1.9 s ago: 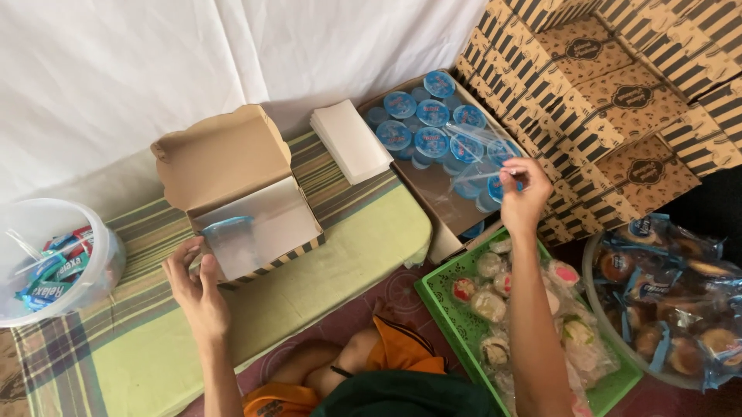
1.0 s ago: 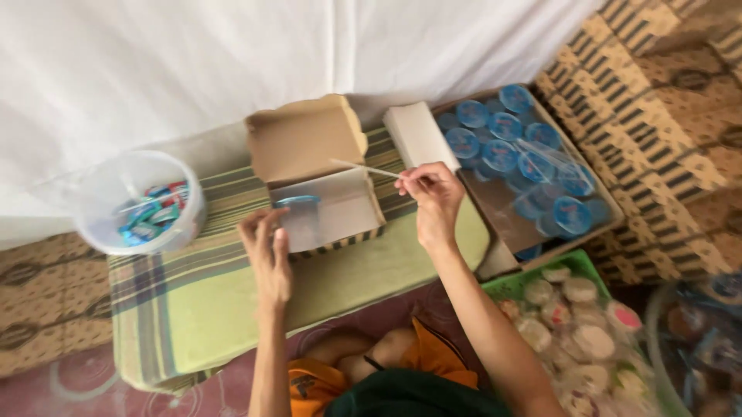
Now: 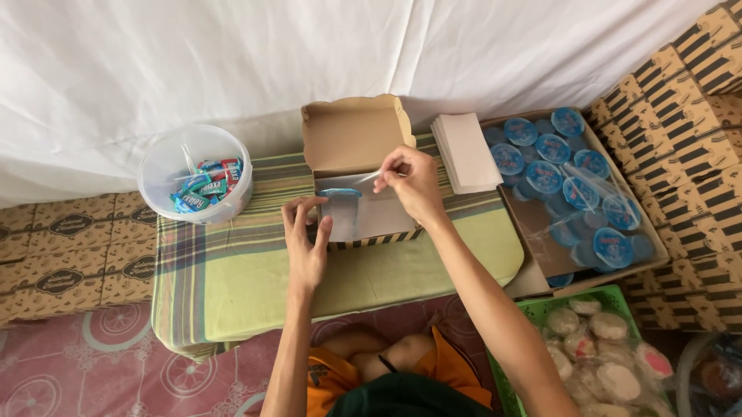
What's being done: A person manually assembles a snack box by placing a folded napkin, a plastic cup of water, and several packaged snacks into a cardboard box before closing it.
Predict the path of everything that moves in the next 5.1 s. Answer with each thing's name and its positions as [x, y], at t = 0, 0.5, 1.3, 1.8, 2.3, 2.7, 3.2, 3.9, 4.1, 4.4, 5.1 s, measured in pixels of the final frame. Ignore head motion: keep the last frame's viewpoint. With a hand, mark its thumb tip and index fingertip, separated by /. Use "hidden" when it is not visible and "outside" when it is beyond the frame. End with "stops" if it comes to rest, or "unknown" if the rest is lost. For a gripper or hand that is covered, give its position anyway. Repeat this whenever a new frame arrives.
round white and pink cake in clear wrapper: [532, 330] [532, 330] [532, 330] [532, 330] [532, 330] [527, 328] [566, 318] [470, 216] [466, 217] [462, 223] [454, 214]
left hand: [330, 214]/[327, 200] [329, 214]/[327, 200] [334, 218]/[330, 202] [321, 214]/[314, 196] [334, 212]/[329, 198] [334, 217]/[329, 200] [331, 217]/[325, 200] [329, 217]/[321, 201] [346, 224]/[326, 208] [452, 214]/[449, 195] [442, 194]/[440, 202]
right hand: [385, 177]/[380, 171] [404, 164]/[400, 154] [491, 195]/[489, 229] [569, 247]/[575, 254] [557, 345]/[551, 327] [522, 341]/[533, 307] [565, 312]/[579, 299] [496, 199]/[500, 191] [494, 196]/[496, 190] [495, 199]/[486, 193] [492, 198]/[474, 192]

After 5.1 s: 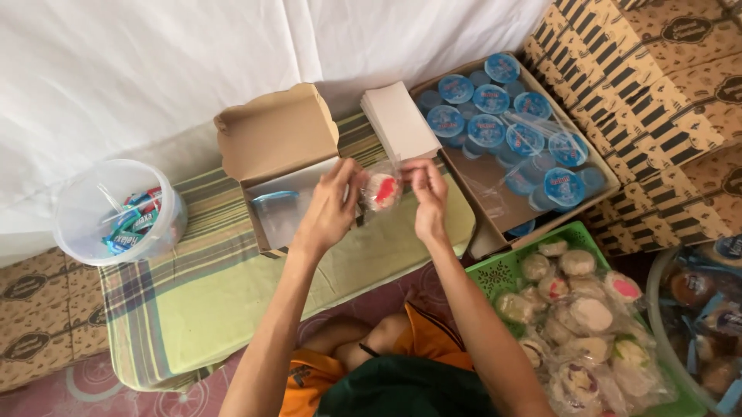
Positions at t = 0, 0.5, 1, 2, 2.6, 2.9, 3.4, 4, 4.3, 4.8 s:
round white and pink cake in clear wrapper: [383, 191] [389, 192] [397, 192] [421, 201] [429, 219] [425, 218] [423, 206] [431, 215] [431, 216] [424, 223]
left hand: [362, 175]/[364, 183] [363, 176]/[364, 184] [373, 181]/[370, 180] [395, 198]/[393, 198] [403, 201]/[400, 207] [400, 197]/[397, 203] [408, 199]/[403, 191] [408, 203]/[405, 207] [405, 204]/[407, 208] [412, 208]/[415, 204]
right hand: [416, 167]/[402, 165] [411, 167]/[413, 176] [406, 169]/[416, 159] [445, 188]/[455, 186] [447, 194]/[456, 198] [431, 204]/[442, 187] [438, 202]/[451, 195] [442, 193]/[451, 198] [451, 191]/[461, 206] [414, 213]/[414, 201]

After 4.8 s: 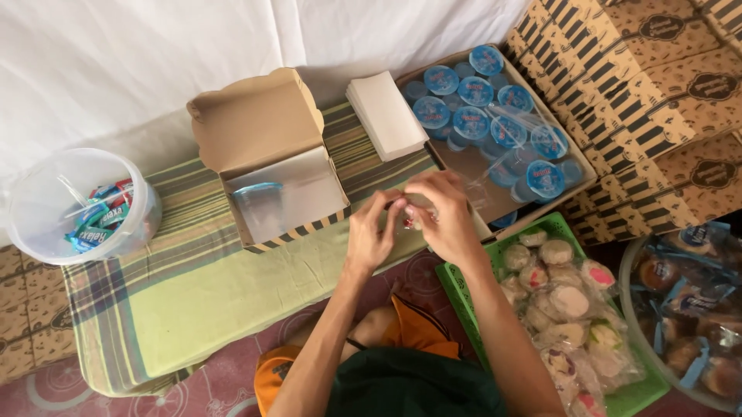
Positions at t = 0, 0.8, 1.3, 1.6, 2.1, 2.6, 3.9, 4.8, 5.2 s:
round white and pink cake in clear wrapper: [415, 217] [422, 212] [417, 211] [421, 190] [428, 189] [435, 195] [298, 194] [311, 209] [307, 210]
left hand: [403, 201]/[406, 197] [397, 196]/[397, 204] [392, 190]/[389, 195] [404, 195]/[399, 196] [400, 196]/[400, 197] [409, 201]/[408, 206] [311, 208]/[291, 167] [298, 203]/[303, 200] [303, 212]/[296, 198]
right hand: [405, 206]/[405, 193] [450, 182]/[455, 186] [412, 209]/[426, 178] [440, 178]/[447, 172] [457, 169]/[451, 169] [466, 174]/[463, 175] [367, 190]/[364, 186] stops

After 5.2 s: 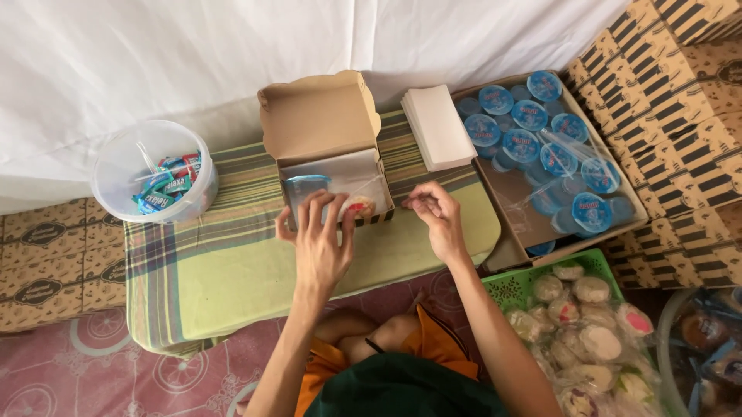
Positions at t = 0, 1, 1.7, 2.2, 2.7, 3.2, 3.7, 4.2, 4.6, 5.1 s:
bun in blue Susu Vanila packet: outside outside outside outside outside [543, 220] [459, 224] [461, 205] [459, 207] [452, 207]
left hand: [352, 210]/[348, 196] [343, 205]/[341, 209] [329, 212]/[330, 203] [339, 208]/[339, 208] [344, 212]/[341, 209] [346, 211]/[341, 204] [346, 214]/[347, 202] stops
right hand: [412, 200]/[408, 197] [598, 216]/[602, 214] [672, 326]/[710, 310] [690, 330]/[733, 334] [711, 335]/outside [516, 234]/[543, 216] [447, 212]/[442, 197] [452, 212]/[446, 180] [422, 244]/[425, 197] [421, 241]/[424, 199]

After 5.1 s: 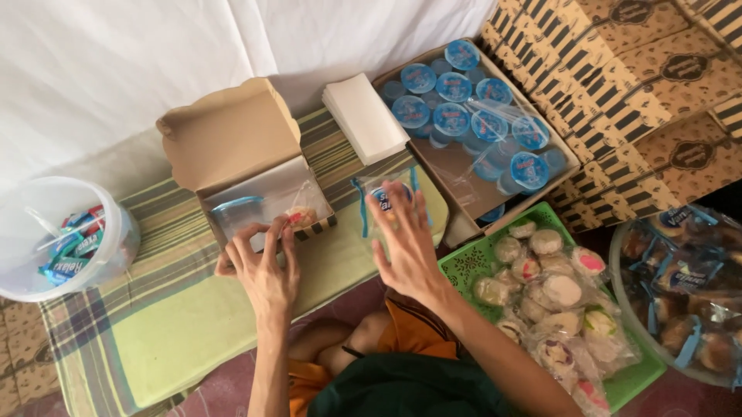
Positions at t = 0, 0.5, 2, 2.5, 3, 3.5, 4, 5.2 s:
bun in blue Susu Vanila packet: [390, 202] [388, 201] [391, 202] [384, 224] [299, 149] [280, 183] [275, 195] [273, 190]
right hand: [374, 238]/[367, 196] [365, 226]/[365, 181] [404, 190]/[406, 170] [387, 222]/[395, 179] [307, 157]/[329, 112] [288, 177]/[269, 155] [286, 187]/[279, 184] [304, 184]/[284, 169]

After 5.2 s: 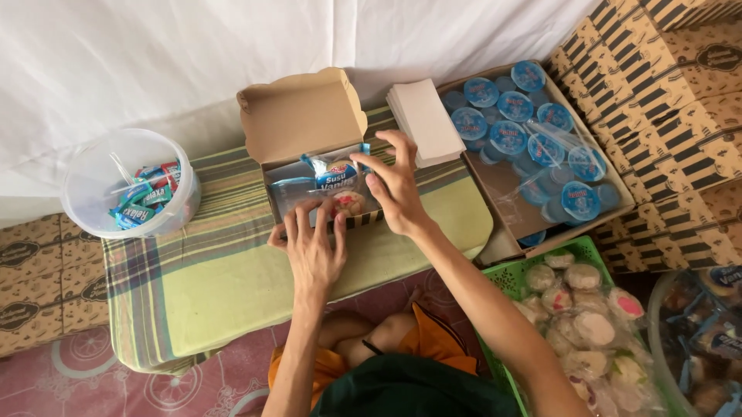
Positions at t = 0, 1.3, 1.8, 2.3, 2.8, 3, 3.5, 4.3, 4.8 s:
small blue wrapped candy: hidden hidden hidden hidden hidden hidden [156, 192] [258, 185] [296, 184]
left hand: [341, 213]/[334, 200] [309, 171]/[300, 173] [325, 175]/[298, 181] [325, 169]/[304, 183] [151, 178]/[168, 165] [160, 200]/[168, 191] [165, 191]/[154, 183] [248, 170]/[249, 161] [304, 194]/[290, 165]
right hand: [367, 174]/[349, 157] [376, 173]/[352, 146] [375, 170]/[352, 146] [378, 168]/[352, 145] [374, 171]/[350, 146] [370, 169]/[347, 147] [372, 165]/[349, 146] [377, 164]/[353, 146] [375, 159]/[352, 144]

